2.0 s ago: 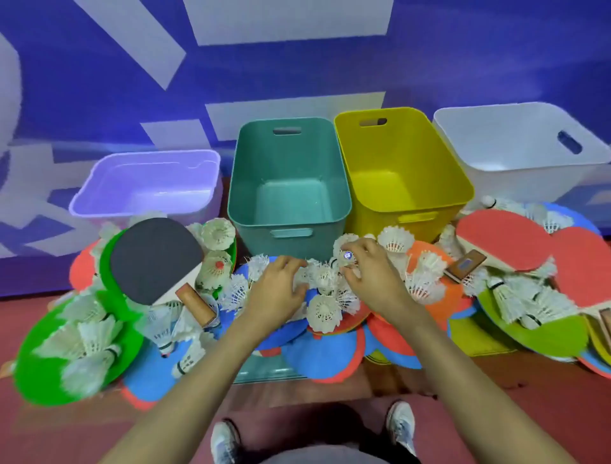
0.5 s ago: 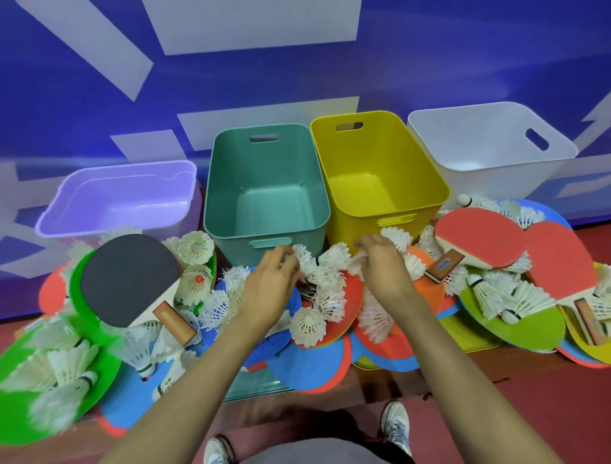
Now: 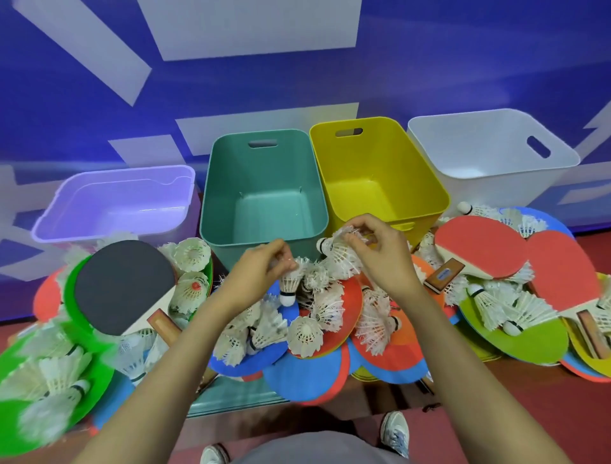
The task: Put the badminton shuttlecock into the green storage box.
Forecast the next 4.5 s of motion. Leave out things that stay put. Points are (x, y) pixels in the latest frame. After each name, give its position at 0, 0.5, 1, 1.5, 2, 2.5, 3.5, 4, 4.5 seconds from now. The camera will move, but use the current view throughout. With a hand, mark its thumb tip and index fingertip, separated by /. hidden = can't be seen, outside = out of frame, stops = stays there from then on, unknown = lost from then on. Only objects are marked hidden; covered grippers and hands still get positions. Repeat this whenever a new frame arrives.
white shuttlecock: (291, 282) (247, 209) (252, 211) stops
white shuttlecock: (339, 249) (292, 184) (273, 204) stops
white shuttlecock: (317, 276) (317, 276) (317, 276) (317, 276) (307, 272) (279, 246) (238, 179) (248, 192) (248, 192)
white shuttlecock: hidden (334, 265) (334, 265) (334, 265) (326, 269) (323, 241) (282, 174) (283, 182) (283, 182)
left hand: (298, 262)/(290, 263) (235, 187)/(231, 182) (232, 211)/(238, 203) (291, 238)/(291, 234) (300, 285)/(302, 280) (280, 257)/(280, 250) (234, 187)/(241, 173) (256, 187)/(257, 177) (264, 249)/(270, 244)
right hand: (344, 232)/(341, 232) (301, 169)/(298, 165) (262, 177)/(272, 165) (314, 209)/(310, 197) (338, 274)/(337, 259) (339, 242)/(334, 236) (291, 165)/(283, 160) (276, 175)/(274, 162) (296, 219)/(288, 207)

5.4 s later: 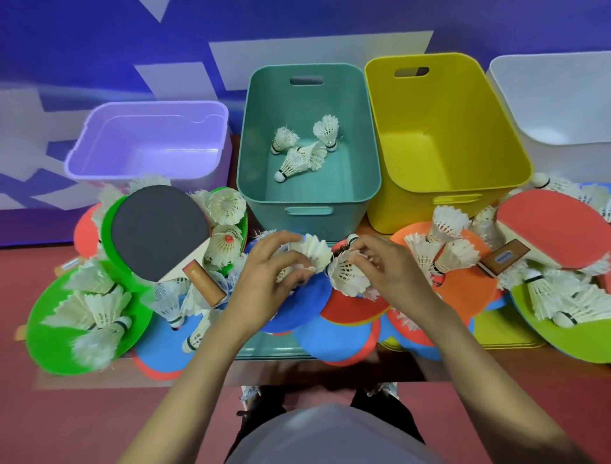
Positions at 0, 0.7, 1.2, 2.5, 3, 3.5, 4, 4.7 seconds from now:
white shuttlecock: (307, 255) (301, 152) (290, 191) (278, 186) stops
white shuttlecock: (348, 275) (340, 132) (327, 141) (319, 155) stops
white shuttlecock: (277, 268) (277, 268) (277, 268) (277, 268) (277, 274) (285, 213) (294, 160) (294, 196)
white shuttlecock: (300, 267) (300, 267) (300, 267) (300, 267) (311, 252) (330, 202) (336, 134) (331, 169)
left hand: (304, 267)/(307, 267) (292, 159)/(295, 159) (277, 179)/(279, 183) (255, 271)/(248, 258) (258, 267)/(259, 263) (261, 202)/(262, 200) (273, 153)/(281, 149) (285, 183)/(282, 187)
right hand: (350, 253)/(348, 255) (350, 108)/(352, 111) (346, 119)/(339, 118) (303, 271)/(303, 250) (321, 260)/(320, 251) (344, 214)/(349, 213) (348, 136)/(348, 129) (337, 152)/(334, 151)

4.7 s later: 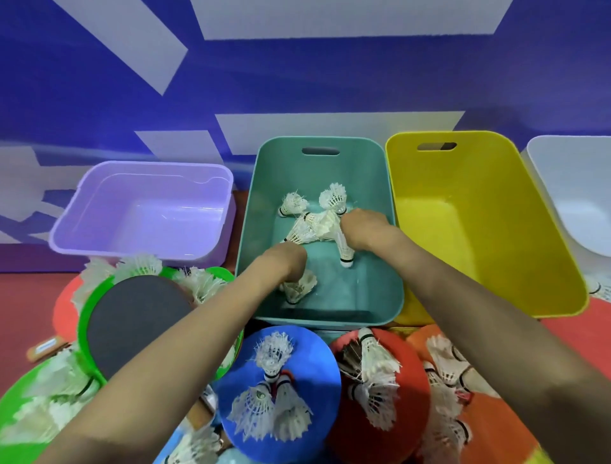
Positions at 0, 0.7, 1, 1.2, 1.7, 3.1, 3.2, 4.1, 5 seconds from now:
white shuttlecock: (301, 285) (318, 287) stops
white shuttlecock: (252, 410) (252, 410) (258, 408) (262, 406) (271, 403) hidden hidden (283, 223) (283, 223)
white shuttlecock: (376, 402) (376, 402) (376, 402) (376, 402) (364, 413) (336, 204) (337, 201) (353, 213) (353, 213)
white shuttlecock: (273, 354) (273, 354) (273, 354) (273, 354) (273, 354) (273, 354) (273, 354) (273, 354) (268, 369)
white shuttlecock: (289, 410) (289, 410) (289, 410) (289, 410) (289, 410) (289, 410) (289, 410) (289, 410) (313, 395)
left hand: (291, 269)/(288, 270) (315, 311)/(316, 294) (303, 372)/(309, 363) (274, 375)/(273, 356) (276, 363)/(275, 355) (276, 214)/(284, 206) (275, 214)/(283, 210) (312, 321)/(315, 289) (257, 377)/(261, 368)
right hand: (351, 234)/(348, 229) (377, 305)/(369, 278) (387, 365)/(382, 350) (388, 371)/(384, 352) (363, 413)/(358, 405) (363, 190)/(350, 187) (362, 181)/(350, 178) (365, 282)/(362, 259) (318, 372)/(312, 363)

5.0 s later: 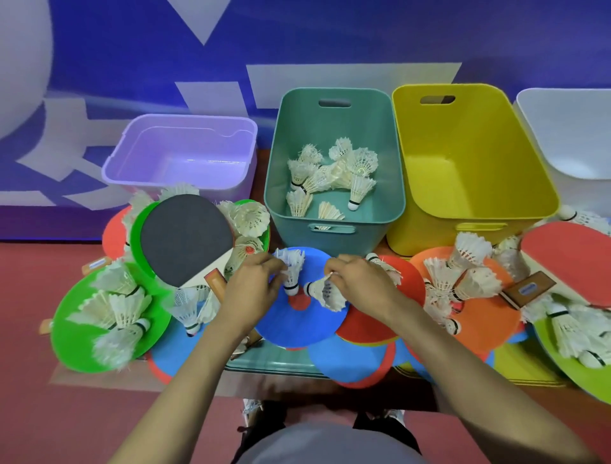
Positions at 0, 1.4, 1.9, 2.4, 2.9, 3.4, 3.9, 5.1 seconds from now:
white shuttlecock: (290, 268) (337, 190) (336, 187) (336, 187) (336, 187) (336, 187) hidden hidden
white shuttlecock: (327, 292) (346, 203) stops
white shuttlecock: (385, 270) (385, 270) (385, 270) (385, 270) (385, 274) (397, 247) (348, 171) (328, 186)
white shuttlecock: (469, 251) hidden hidden hidden (466, 247) (441, 230) (395, 162) (348, 208)
white shuttlecock: hidden hidden hidden hidden (445, 273) (428, 266) (388, 264) (388, 264)
left hand: (282, 271)/(284, 267) (317, 184)/(335, 179) (318, 183)/(323, 173) (382, 259)/(377, 256) (369, 274)/(381, 258) (400, 268)/(380, 248) (358, 189)/(337, 187) (322, 183)/(323, 174)
right hand: (332, 271)/(326, 267) (365, 199)/(357, 193) (354, 173)/(347, 159) (430, 212)/(431, 192) (469, 273)/(449, 249) (459, 252)/(445, 242) (410, 171)/(400, 165) (345, 176)/(339, 166)

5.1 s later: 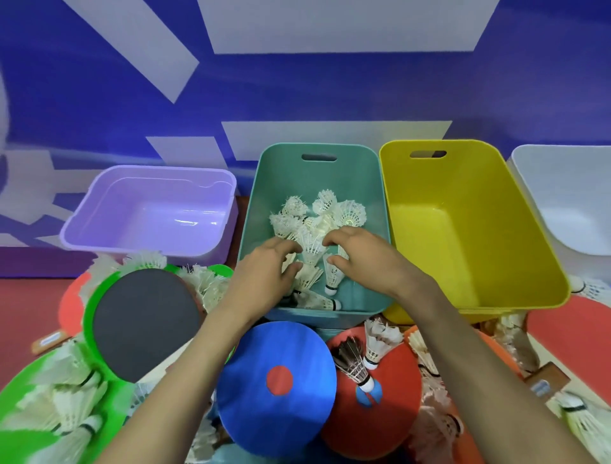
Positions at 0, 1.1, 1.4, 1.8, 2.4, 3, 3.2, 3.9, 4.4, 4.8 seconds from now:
black shuttlecock: (352, 363) (356, 360) (365, 364) (359, 330) (283, 283) (278, 295) stops
white shuttlecock: (379, 342) (378, 342) (397, 353) (424, 344) (340, 283) (332, 301) stops
white shuttlecock with red dot: (215, 341) (215, 341) (215, 341) (215, 341) (215, 341) (215, 341) (215, 341) (215, 341) (222, 341) (213, 328)
white shuttlecock: (220, 297) (220, 297) (220, 297) (220, 297) (220, 297) (220, 297) (220, 297) (220, 297) (222, 305) (201, 269)
left hand: (301, 260)/(303, 247) (350, 373)/(352, 364) (363, 377)/(365, 375) (354, 364)/(366, 366) (272, 274)/(285, 262) (289, 263)/(294, 254) (262, 270)/(270, 256) (192, 338)/(196, 331) (209, 327)/(204, 328) (198, 313)/(195, 320)
right hand: (328, 252)/(322, 238) (376, 366)/(371, 346) (406, 364)/(390, 353) (435, 349)/(424, 347) (357, 253)/(342, 248) (327, 262)/(321, 249) (310, 265)/(303, 251) (208, 328)/(193, 303) (218, 278)/(214, 273) (217, 258)/(211, 249)

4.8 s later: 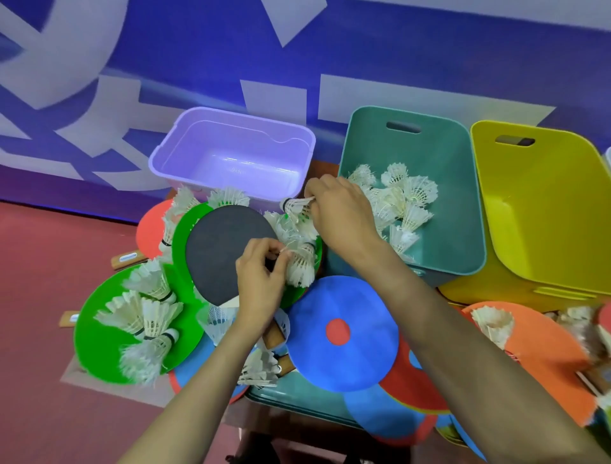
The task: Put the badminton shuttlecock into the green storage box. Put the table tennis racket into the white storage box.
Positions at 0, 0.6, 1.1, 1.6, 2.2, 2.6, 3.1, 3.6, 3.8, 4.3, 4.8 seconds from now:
white shuttlecock with red dot: (299, 265) (320, 191) (383, 211) (376, 223) stops
white shuttlecock: (299, 208) (400, 184) (428, 224) (421, 239) hidden hidden hidden hidden hidden hidden hidden
black-faced table tennis racket: (230, 253) (230, 253) (230, 253) (230, 253) (230, 253) (236, 254) (258, 210) (451, 167) (544, 214) outside outside
left hand: (289, 247)/(286, 253) (299, 188)/(297, 190) (362, 196)/(368, 187) (373, 207)/(374, 191) (261, 297)/(248, 294) (280, 306)/(245, 300) (277, 298)/(245, 279) (415, 281)/(405, 239) (486, 305)/(491, 267) (549, 344)/(579, 319) (551, 335)/(571, 313)
right hand: (319, 198)/(311, 189) (415, 170)/(409, 165) (454, 205)/(440, 200) (429, 208)/(427, 188) (306, 272)/(296, 250) (273, 268)/(284, 247) (293, 249)/(313, 219) (471, 237)/(505, 213) (575, 284)/(578, 269) (592, 345)/outside outside

